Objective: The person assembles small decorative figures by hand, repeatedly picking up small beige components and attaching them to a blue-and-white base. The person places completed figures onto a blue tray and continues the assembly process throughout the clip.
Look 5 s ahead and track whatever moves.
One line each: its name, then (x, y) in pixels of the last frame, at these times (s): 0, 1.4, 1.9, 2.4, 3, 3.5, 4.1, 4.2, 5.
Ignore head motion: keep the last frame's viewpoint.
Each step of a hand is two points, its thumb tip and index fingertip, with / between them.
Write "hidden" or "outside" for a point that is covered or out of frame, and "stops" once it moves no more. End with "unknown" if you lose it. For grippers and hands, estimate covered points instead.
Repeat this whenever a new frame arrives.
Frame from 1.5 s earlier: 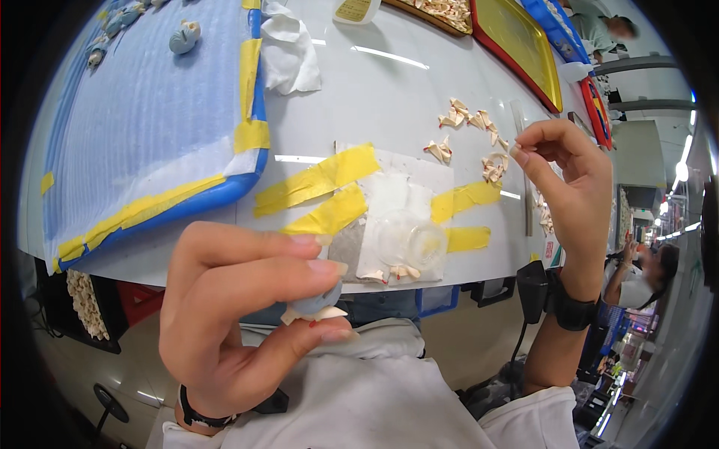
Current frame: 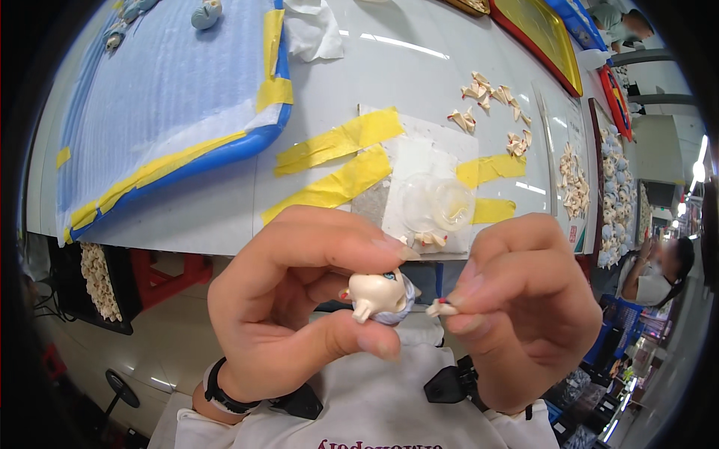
blue-haired figurine head: (380, 296) (628, 204) hidden hidden hidden hidden hidden hidden hidden
blue-haired figurine head: (207, 15) (207, 15) (188, 40) (207, 310) (375, 329) (358, 304) (335, 279) (335, 275) (352, 280)
small beige ear piece: hidden hidden (567, 160) hidden hidden hidden (588, 169) (583, 172) (505, 194)
left hand: (423, 361)/(364, 238) (116, 26)/outside (179, 80)/(205, 46) (245, 345)/(259, 283) (400, 355)/(402, 318) (378, 344)/(342, 274) (360, 327)/(345, 256) (362, 321)/(346, 250) (364, 339)/(354, 246)
right hand: (444, 313)/(471, 292) (624, 213)/(630, 193) (577, 165)/(581, 159) (615, 185)/(613, 176) (596, 235)/(580, 220) (604, 224)/(599, 212) (597, 169)/(600, 155) (593, 166)/(592, 148) (528, 199)/(528, 180)

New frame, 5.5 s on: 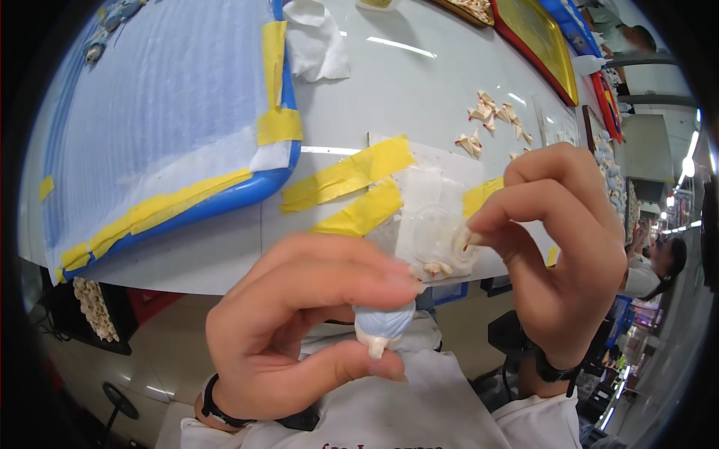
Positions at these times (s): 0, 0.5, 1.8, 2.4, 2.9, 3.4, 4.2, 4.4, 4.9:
blue-haired figurine head: (383, 321) (416, 335) (345, 303) (380, 359) (371, 349) (408, 330) (469, 332) (515, 270) (549, 225)
small beige ear piece: (464, 238) (471, 367) hidden hidden hidden hidden hidden hidden hidden
small beige ear piece: hidden hidden (537, 146) (557, 284) (519, 232) (467, 240) (491, 331) hidden hidden
left hand: (404, 375)/(381, 285) (453, 386)/(405, 288) (367, 332)/(359, 275) (418, 404)/(352, 342) (385, 402)/(376, 337) (445, 403)/(393, 282) (468, 367)/(476, 310) (431, 336)/(419, 286) (329, 316)/(338, 306)
right hand: (493, 235)/(506, 222) (462, 362)/(500, 349) (546, 163)/(554, 160) (563, 284)/(565, 272) (529, 231)/(544, 226) (491, 252)/(506, 246) (469, 369)/(492, 311) (600, 234)/(606, 216) (505, 237)/(516, 210)

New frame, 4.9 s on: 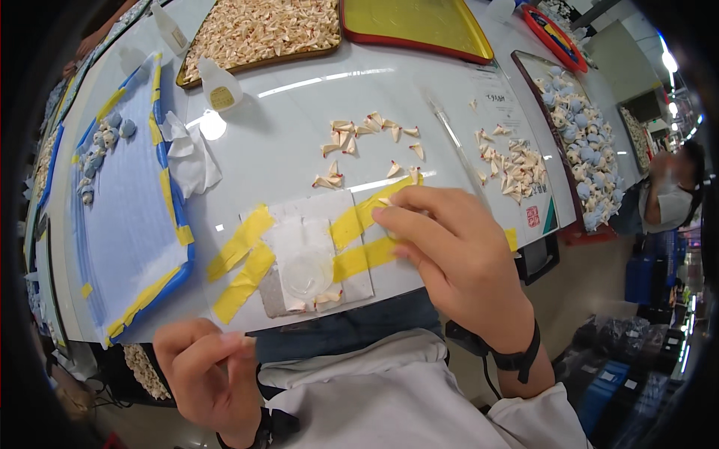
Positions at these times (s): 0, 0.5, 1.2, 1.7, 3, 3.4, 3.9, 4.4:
blue-haired figurine head: (423, 225) (457, 167) (601, 148) hidden hidden hidden hidden hidden
blue-haired figurine head: hidden hidden hidden hidden (264, 345) (284, 351) (276, 344) (264, 339)
left hand: (243, 344)/(226, 335) (125, 307)/(115, 293) (61, 218)/(60, 203) (132, 179)/(131, 160) (277, 381)/(262, 319) (304, 372)/(274, 335) (297, 354)/(270, 328) (281, 351)/(254, 324)
right hand: (414, 247)/(403, 218) (482, 213)/(481, 174) (604, 164)/(603, 138) (595, 146)/(588, 127) (464, 248)/(451, 231) (430, 277)/(424, 269) (472, 189)/(459, 152) (532, 155)/(532, 144)

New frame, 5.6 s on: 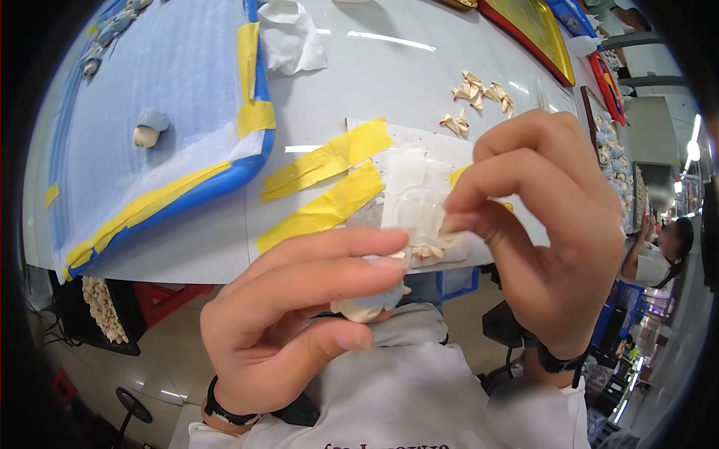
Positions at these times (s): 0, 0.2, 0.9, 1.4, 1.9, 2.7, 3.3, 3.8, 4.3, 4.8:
blue-haired figurine head: (368, 294) (383, 315) (315, 300) (315, 288) (308, 304) (335, 305) (347, 309) (365, 316) (393, 335) (433, 341)
small beige ear piece: (446, 228) (456, 321) (339, 316) (330, 302) (323, 316) (307, 306) hidden hidden hidden hidden
small beige ear piece: hidden hidden hidden (511, 155) (530, 208) (459, 223) (462, 222) (507, 225) (419, 333) (459, 342)
left hand: (389, 358)/(360, 266) (417, 382)/(373, 278) (359, 355)/(300, 268) (366, 359)/(288, 248) (353, 376)/(291, 262) (379, 366)/(330, 285) (388, 388)/(349, 281) (397, 389)/(351, 269) (421, 398)/(377, 293) (451, 373)/(436, 320)
right hand: (476, 210)/(485, 196) (445, 293)/(463, 289) (554, 161)/(557, 139) (526, 152)/(530, 146) (547, 214)/(551, 197) (484, 224)/(502, 214) (489, 222)/(503, 203) (515, 228)/(532, 220) (441, 318)/(451, 330) (421, 414)/(466, 304)

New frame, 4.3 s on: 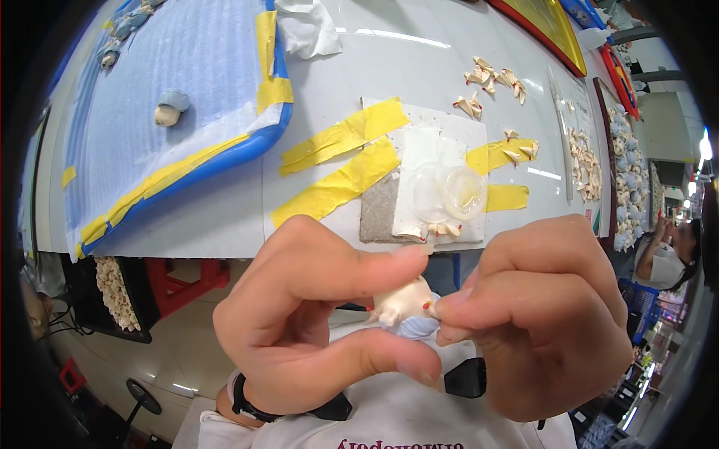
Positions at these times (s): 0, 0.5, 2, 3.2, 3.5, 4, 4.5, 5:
blue-haired figurine head: (406, 308) (447, 316) hidden hidden hidden hidden hidden hidden
blue-haired figurine head: (171, 109) (171, 109) (161, 87) (253, 238) (249, 244) (243, 239) (258, 223) (291, 242)
small beige ear piece: (433, 306) (473, 318) hidden hidden hidden hidden hidden hidden
small beige ear piece: hidden hidden hidden hidden hidden hidden (496, 84) (581, 129)
translucent glue bottle with yellow label: outside outside (566, 109) (564, 193) (594, 141) outside (429, 1) (429, 1)
left hand: (432, 378)/(390, 264) (465, 355)/(449, 289) (174, 140)/(178, 91) (253, 278)/(240, 205) (266, 286)/(241, 208) (274, 294)/(244, 219) (259, 289)/(264, 215) (281, 266)/(301, 205)
right hand: (455, 293)/(465, 301) (431, 393)/(479, 271) (579, 125)/(527, 84) (552, 217)/(573, 159) (610, 141)/(592, 113) (440, 6)/outside (514, 91)/(515, 78) (593, 138)/(593, 123)

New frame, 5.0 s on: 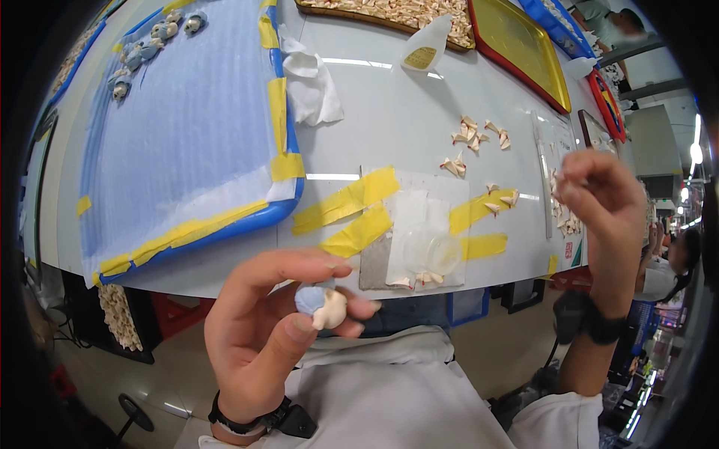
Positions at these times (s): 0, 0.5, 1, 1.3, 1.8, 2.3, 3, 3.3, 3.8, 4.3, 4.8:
blue-haired figurine head: (320, 305) (347, 317) (330, 313) (311, 314) (289, 313) (325, 327) (380, 326) (389, 333) (388, 355) (355, 324) (355, 306)
small beige ear piece: (558, 180) (553, 249) (530, 233) (533, 229) (555, 250) (476, 250) (439, 331) (421, 348) (399, 353) (352, 343) hidden
left hand: (310, 320)/(315, 263) (361, 354)/(344, 270) (350, 350)/(320, 272) (330, 345)/(303, 279) (306, 374)/(276, 291) (330, 392)/(303, 316) (399, 383)/(370, 292) (417, 378)/(383, 299) (412, 403)/(378, 323) (373, 370)/(330, 306) (361, 328)/(331, 271)
right hand: (569, 188)/(570, 173) (547, 257)/(559, 241) (533, 230)/(543, 218) (535, 237)/(541, 224) (553, 260)/(565, 237) (487, 253)/(500, 243) (447, 329)/(467, 321) (435, 344)/(451, 343) (412, 342)/(407, 356) (577, 225)/(579, 207) (581, 204)/(580, 198)

